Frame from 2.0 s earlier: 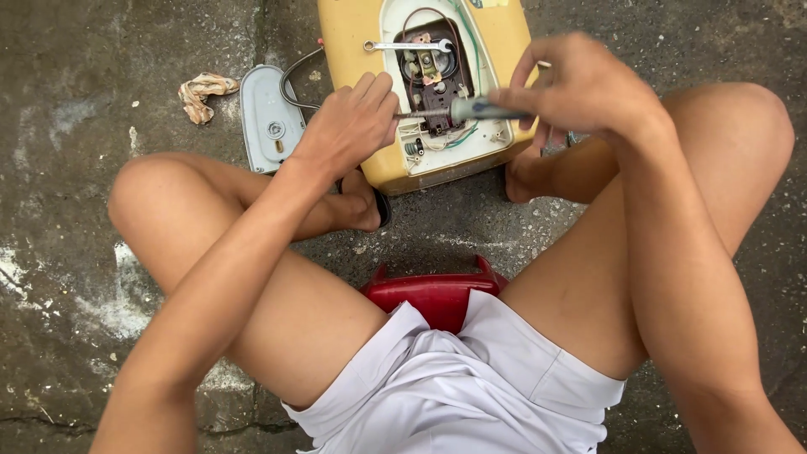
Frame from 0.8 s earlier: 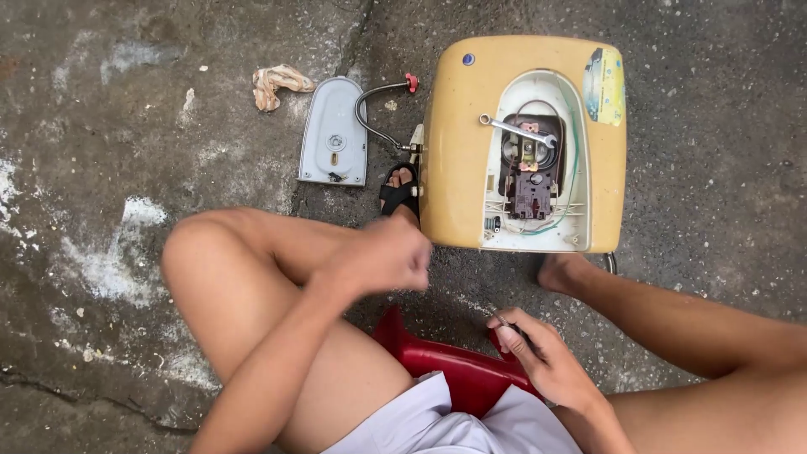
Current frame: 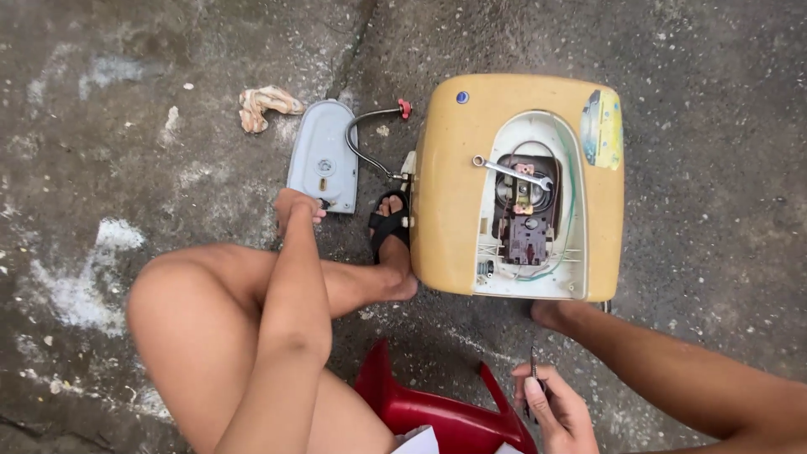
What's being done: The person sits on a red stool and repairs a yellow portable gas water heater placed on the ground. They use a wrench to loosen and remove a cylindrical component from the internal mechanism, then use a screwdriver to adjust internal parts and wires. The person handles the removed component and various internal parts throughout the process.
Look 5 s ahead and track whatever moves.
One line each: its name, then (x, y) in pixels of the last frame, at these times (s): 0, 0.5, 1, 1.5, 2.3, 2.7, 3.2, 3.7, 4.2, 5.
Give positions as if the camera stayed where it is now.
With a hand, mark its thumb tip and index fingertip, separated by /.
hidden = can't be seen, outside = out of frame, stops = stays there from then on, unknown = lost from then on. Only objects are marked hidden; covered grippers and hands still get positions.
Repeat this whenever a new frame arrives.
screwdriver with grey and black handle: (533, 377) (535, 376) (532, 357) (530, 321) (549, 242) (533, 256) (530, 274) (518, 284) (514, 297) (508, 309)
left hand: (312, 204)/(317, 211) (314, 139)/(301, 118) (475, 347)/(477, 336) (476, 363)/(473, 346) (475, 301)/(475, 284) (474, 273)/(462, 286) (493, 282)/(492, 279) (493, 287)/(491, 278) (493, 289)/(489, 279) (486, 298)/(495, 274)
right hand: (529, 381)/(512, 381) (532, 381)/(518, 370) (529, 364)/(524, 364) (530, 322)/(535, 330) (490, 248)/(493, 251) (489, 246)/(493, 244) (534, 264)/(565, 286) (514, 276)/(545, 280) (502, 311)/(512, 279) (514, 299)/(524, 277)

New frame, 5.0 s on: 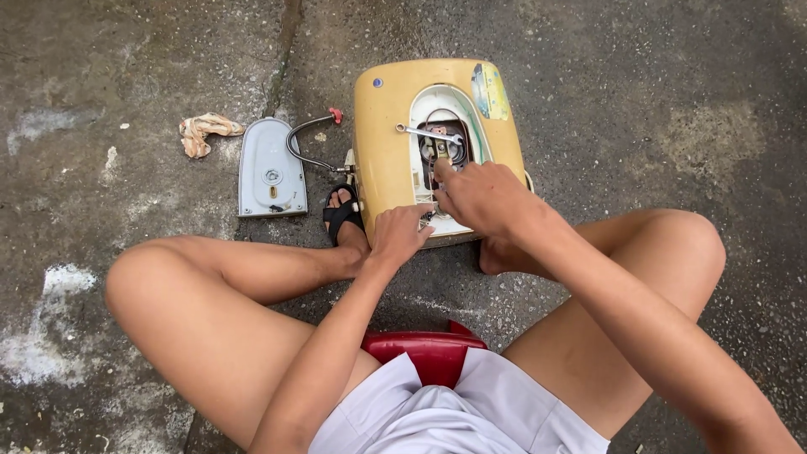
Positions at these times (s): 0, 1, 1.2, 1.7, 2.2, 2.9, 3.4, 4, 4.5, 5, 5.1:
left hand: (431, 230)/(434, 211) (435, 223)/(435, 215) (435, 220)/(434, 217) (434, 222)/(433, 216) (435, 222)/(432, 217) stops
right hand: (439, 190)/(445, 181) (447, 203)/(444, 176) (433, 182)/(453, 170) (441, 179)/(454, 170) (436, 188)/(445, 185) (443, 181)/(467, 184) (432, 188)/(449, 183) (421, 169)/(480, 202) (445, 166)/(474, 178) (441, 182)/(466, 187) (441, 180)/(468, 186)

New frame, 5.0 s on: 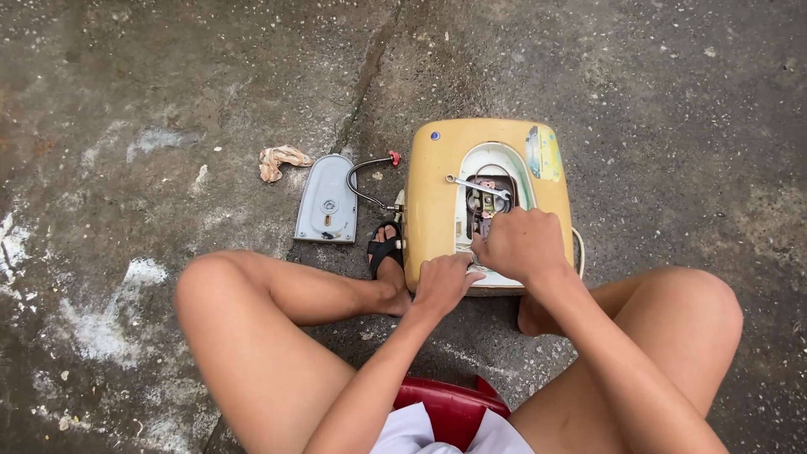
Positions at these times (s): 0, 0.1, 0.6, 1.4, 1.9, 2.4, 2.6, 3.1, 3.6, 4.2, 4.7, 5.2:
screwdriver with grey and black handle: (480, 252) (481, 253) (476, 246) (475, 251) (474, 252) (466, 250) (467, 250) (470, 246) (471, 241) (477, 230) (479, 234) (492, 239)
left hand: (480, 274)/(469, 265) (477, 271)/(470, 265) (471, 269)/(461, 275) (470, 268)/(468, 273) (464, 270)/(468, 273) (458, 274)/(462, 277) (460, 280)/(463, 279) (465, 269)/(462, 279) (466, 267)/(462, 273) (471, 267)/(468, 263) (474, 267)/(467, 270) (473, 275)/(471, 256)
right hand: (481, 237)/(505, 245) (480, 235)/(507, 244) (475, 236)/(501, 239) (480, 232)/(506, 250) (480, 243)/(505, 260) (468, 238)/(494, 255) (466, 242)/(492, 260) (466, 244)/(491, 255) (461, 234)/(487, 248) (471, 230)/(481, 222) (470, 236)/(474, 221) (485, 248)/(501, 236)

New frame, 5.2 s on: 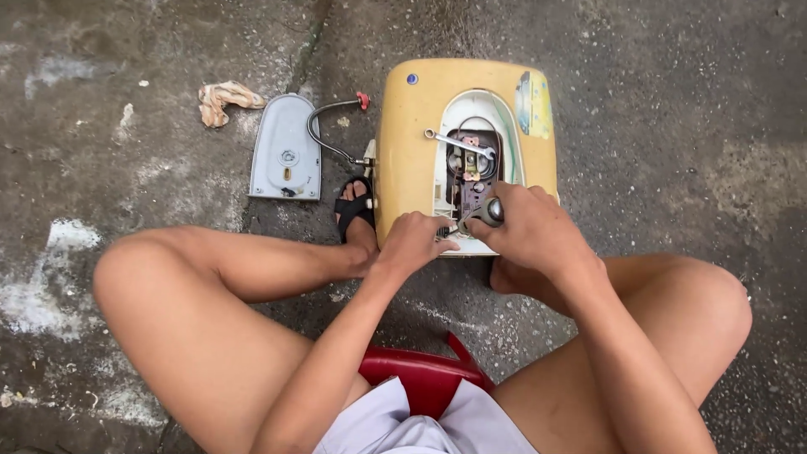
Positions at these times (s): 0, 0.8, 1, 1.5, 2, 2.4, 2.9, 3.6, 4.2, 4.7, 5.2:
screwdriver with grey and black handle: (479, 216) (468, 232) (473, 227) (475, 221) (466, 228) (465, 223) (464, 221) (465, 220) (456, 219) (451, 220) (450, 222)
left hand: (452, 246)/(451, 225) (445, 252)/(451, 235) (448, 251)/(453, 234) (446, 241)/(449, 238) (449, 244)/(446, 234) (446, 242)/(470, 249) (450, 229)/(461, 244) (453, 228)/(460, 234) (475, 255)/(499, 250) (453, 254)/(482, 248) (445, 242)/(473, 247)
right hand: (472, 228)/(488, 212) (473, 245)/(466, 223) (478, 241)/(469, 217) (450, 216)/(490, 202) (468, 211)/(487, 219) (468, 211)/(478, 219) (463, 209)/(475, 219) (460, 214)/(468, 223) (448, 222)/(460, 216) (449, 229)/(454, 218) (484, 253)/(431, 219)

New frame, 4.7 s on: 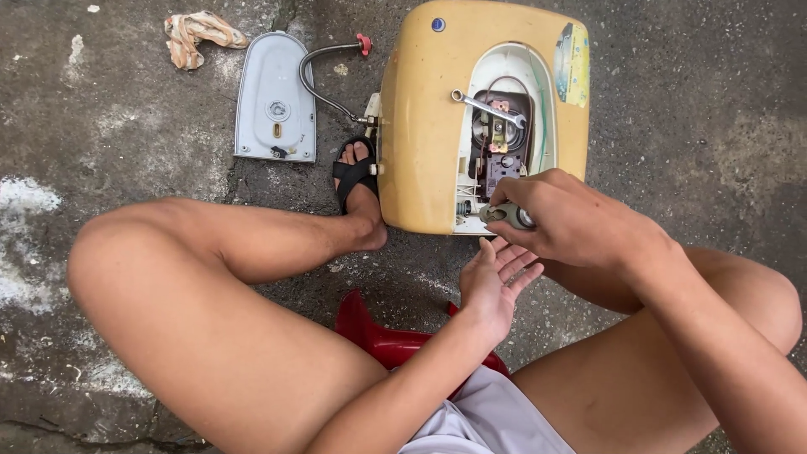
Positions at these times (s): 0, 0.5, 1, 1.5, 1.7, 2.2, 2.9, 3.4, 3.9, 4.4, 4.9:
screwdriver with grey and black handle: (497, 214) (499, 218) (510, 222) (511, 223) (507, 223) (498, 220) (505, 229) (502, 227) (502, 235) (500, 219) (506, 213)
left hand: (480, 241)/(510, 234) (471, 227)/(501, 233) (487, 215)/(495, 215) (485, 214)/(495, 213) (482, 213)/(495, 214) (480, 211)/(490, 211) (457, 209)/(491, 218) (482, 210)/(488, 219) (476, 208)/(479, 226) (475, 203)/(480, 221) (473, 200)/(485, 220)
right hand: (496, 226)/(498, 211) (537, 256)/(476, 214) (493, 266)/(523, 158) (527, 242)/(565, 207) (526, 243)/(555, 203) (508, 257)/(536, 203) (519, 249)/(553, 227) (513, 251)/(557, 242) (512, 259)/(563, 275) (519, 256)/(533, 224) (535, 226)/(559, 213)

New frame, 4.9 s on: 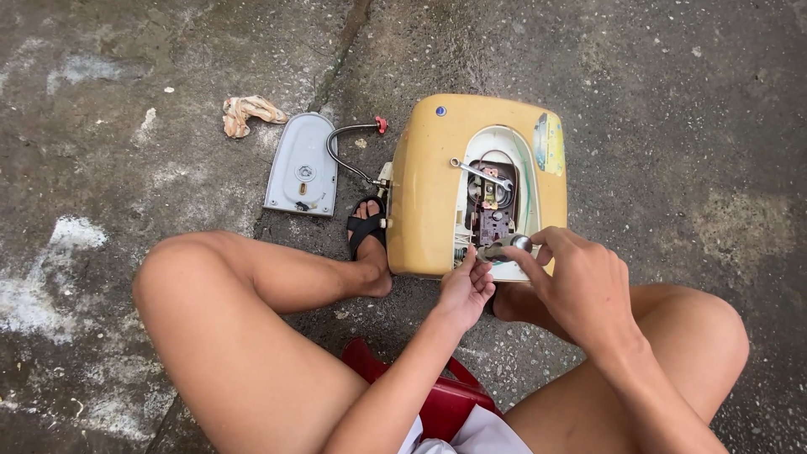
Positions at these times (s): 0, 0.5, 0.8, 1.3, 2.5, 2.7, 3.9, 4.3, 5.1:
left hand: (470, 244)/(480, 261) (477, 244)/(482, 254) (476, 245)/(483, 259) (465, 260)/(496, 264) (488, 244)/(510, 255) (488, 247)/(507, 258) (487, 240)/(499, 250) (480, 234)/(494, 239) (493, 242)/(516, 259)
right hand: (515, 251)/(535, 243) (526, 262)/(517, 238) (513, 253)/(535, 247) (532, 269)/(501, 236) (518, 244)/(549, 235) (521, 248)/(542, 237) (513, 246)/(543, 243) (505, 256)/(501, 224) (514, 235)/(533, 235)

